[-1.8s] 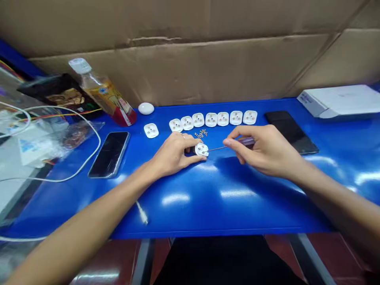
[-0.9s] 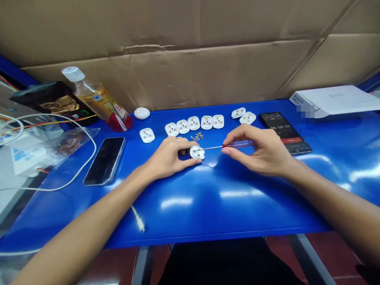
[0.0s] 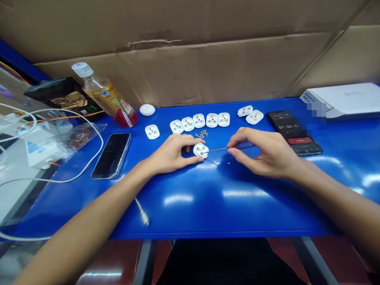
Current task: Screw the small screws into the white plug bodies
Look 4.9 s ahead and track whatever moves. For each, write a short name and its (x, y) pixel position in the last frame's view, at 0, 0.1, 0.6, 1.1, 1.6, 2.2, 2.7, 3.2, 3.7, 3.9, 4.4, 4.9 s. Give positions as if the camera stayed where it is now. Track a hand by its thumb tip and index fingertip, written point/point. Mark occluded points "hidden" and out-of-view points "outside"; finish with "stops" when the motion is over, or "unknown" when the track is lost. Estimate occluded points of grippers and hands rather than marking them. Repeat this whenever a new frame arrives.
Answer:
screwdriver with purple and red handle: (230, 148) (230, 148) (229, 146) (317, 55) (258, 98) (265, 101) (266, 86) (232, 132) (229, 133) (232, 133) (235, 136) (237, 133)
white plug body: (245, 111) (245, 111) (245, 111) (245, 111) (243, 112) (236, 116) stops
left hand: (206, 160)/(207, 145) (206, 160)/(207, 146) (207, 159)/(206, 150) (205, 157)/(204, 145) (205, 157)/(201, 150) (205, 156)/(203, 147) (202, 157)/(205, 142) (200, 157)/(202, 140) (197, 144)/(198, 130) (199, 142)/(198, 129) (202, 140)/(201, 137) (205, 141)/(201, 138)
right hand: (231, 151)/(228, 152) (227, 150)/(229, 152) (223, 142)/(233, 151) (301, 56)/(309, 55) (242, 110)/(256, 105) (249, 115)/(258, 108) (246, 95)/(250, 99) (229, 131)/(227, 134) (227, 135)/(222, 136) (229, 135)/(225, 134) (230, 138)/(226, 135) (236, 134)/(238, 132)

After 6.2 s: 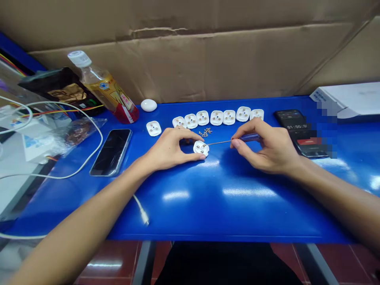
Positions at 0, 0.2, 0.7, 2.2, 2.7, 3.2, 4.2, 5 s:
screwdriver with purple and red handle: (234, 141) (234, 142) (234, 141) (232, 144) (245, 152) (246, 146) (247, 142) (237, 142)
small screw: (207, 145) (207, 145) (208, 145) (215, 155) (219, 162) (219, 154) (211, 146) (208, 143)
left hand: (207, 157)/(206, 143) (207, 158)/(206, 144) (208, 158)/(208, 144) (206, 156)/(210, 142) (205, 155)/(211, 139) (207, 156)/(211, 134) (210, 148)/(212, 147) (208, 152)/(211, 134)
right hand: (233, 143)/(235, 140) (232, 142)/(233, 142) (233, 140)/(231, 134) (228, 149)/(225, 150) (246, 150)/(250, 159) (248, 145)/(250, 152) (246, 143)/(245, 149) (239, 144)/(234, 146)

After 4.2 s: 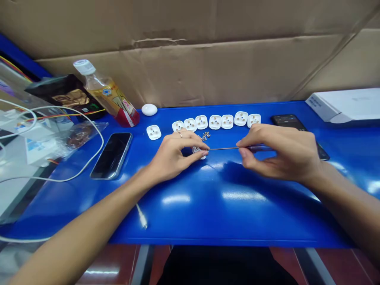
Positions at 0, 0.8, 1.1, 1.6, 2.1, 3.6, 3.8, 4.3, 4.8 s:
screwdriver with purple and red handle: (243, 147) (233, 147) (231, 148) (231, 149) (231, 148) (229, 153) (230, 153) (230, 149) (228, 149)
left hand: (208, 152)/(210, 151) (206, 156)/(209, 138) (206, 160)/(207, 141) (207, 160)/(208, 141) (208, 159)/(208, 140) (209, 163)/(203, 151) stops
right hand: (242, 147)/(241, 154) (235, 149)/(231, 150) (234, 150)/(229, 152) (233, 152)/(229, 154) (231, 151)/(230, 153) (232, 157)/(227, 161) (232, 157)/(227, 161) (230, 153)/(228, 151) (229, 152)/(225, 154)

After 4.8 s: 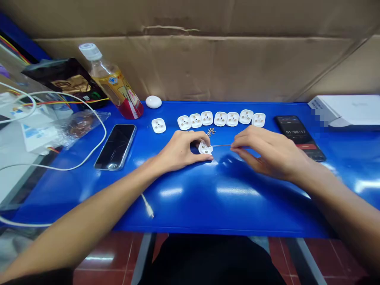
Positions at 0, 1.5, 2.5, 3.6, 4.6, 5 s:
screwdriver with purple and red handle: (235, 146) (238, 151) (237, 141) (243, 144) (242, 144) (242, 150)
white plug body: (205, 149) (207, 148) (205, 147) (213, 149) (212, 148) (213, 152)
right hand: (236, 149)/(232, 150) (236, 152)/(233, 148) (238, 142)/(236, 139) (237, 145)/(240, 136) (238, 146)/(236, 138) (238, 154)/(235, 148)

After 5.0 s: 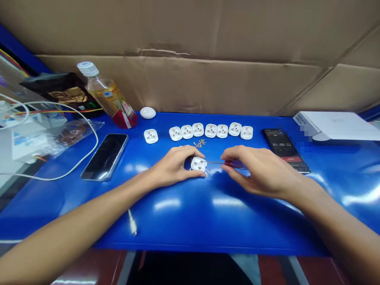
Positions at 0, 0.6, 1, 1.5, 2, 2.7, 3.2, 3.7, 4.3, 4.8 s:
screwdriver with purple and red handle: (227, 163) (224, 160) (223, 157) (225, 157) (228, 159) (221, 149) (218, 151) (222, 149) (226, 148) (225, 151)
white plug body: (199, 165) (193, 167) (163, 158) (159, 146) (159, 138) hidden hidden (159, 134) stops
white plug body: (176, 134) (176, 134) (176, 134) (176, 134) (176, 134) (181, 151) (186, 155) (193, 166) stops
left hand: (207, 176)/(204, 160) (205, 174)/(204, 159) (174, 164)/(183, 149) (166, 148)/(165, 139) (169, 140)/(173, 120) (183, 157)/(178, 145) (185, 164)/(187, 148) (196, 177)/(197, 159) (194, 148)/(193, 137) (195, 150)/(193, 145)
right hand: (223, 167)/(221, 161) (218, 160)/(222, 166) (219, 158)/(221, 160) (221, 156)/(223, 157) (226, 157)/(231, 154) (220, 154)/(217, 151) (218, 157)/(214, 153) (222, 154)/(218, 150) (226, 153)/(218, 148) (227, 157)/(218, 154)

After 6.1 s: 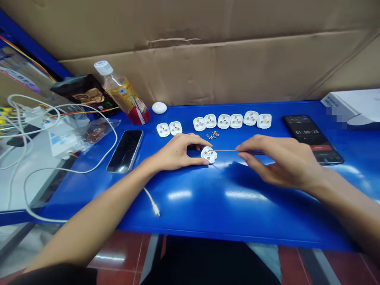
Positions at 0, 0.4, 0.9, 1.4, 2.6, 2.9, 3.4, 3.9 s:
screwdriver with purple and red handle: (241, 150) (237, 153) (237, 153) (235, 154) (237, 153) (236, 153) (239, 152) (255, 136)
right hand: (242, 154)/(237, 152) (238, 159)/(232, 156) (239, 160)/(232, 158) (239, 160)/(231, 159) (240, 161)/(232, 159) (239, 160)/(231, 157) (239, 154)/(235, 148) (248, 137)/(251, 131)

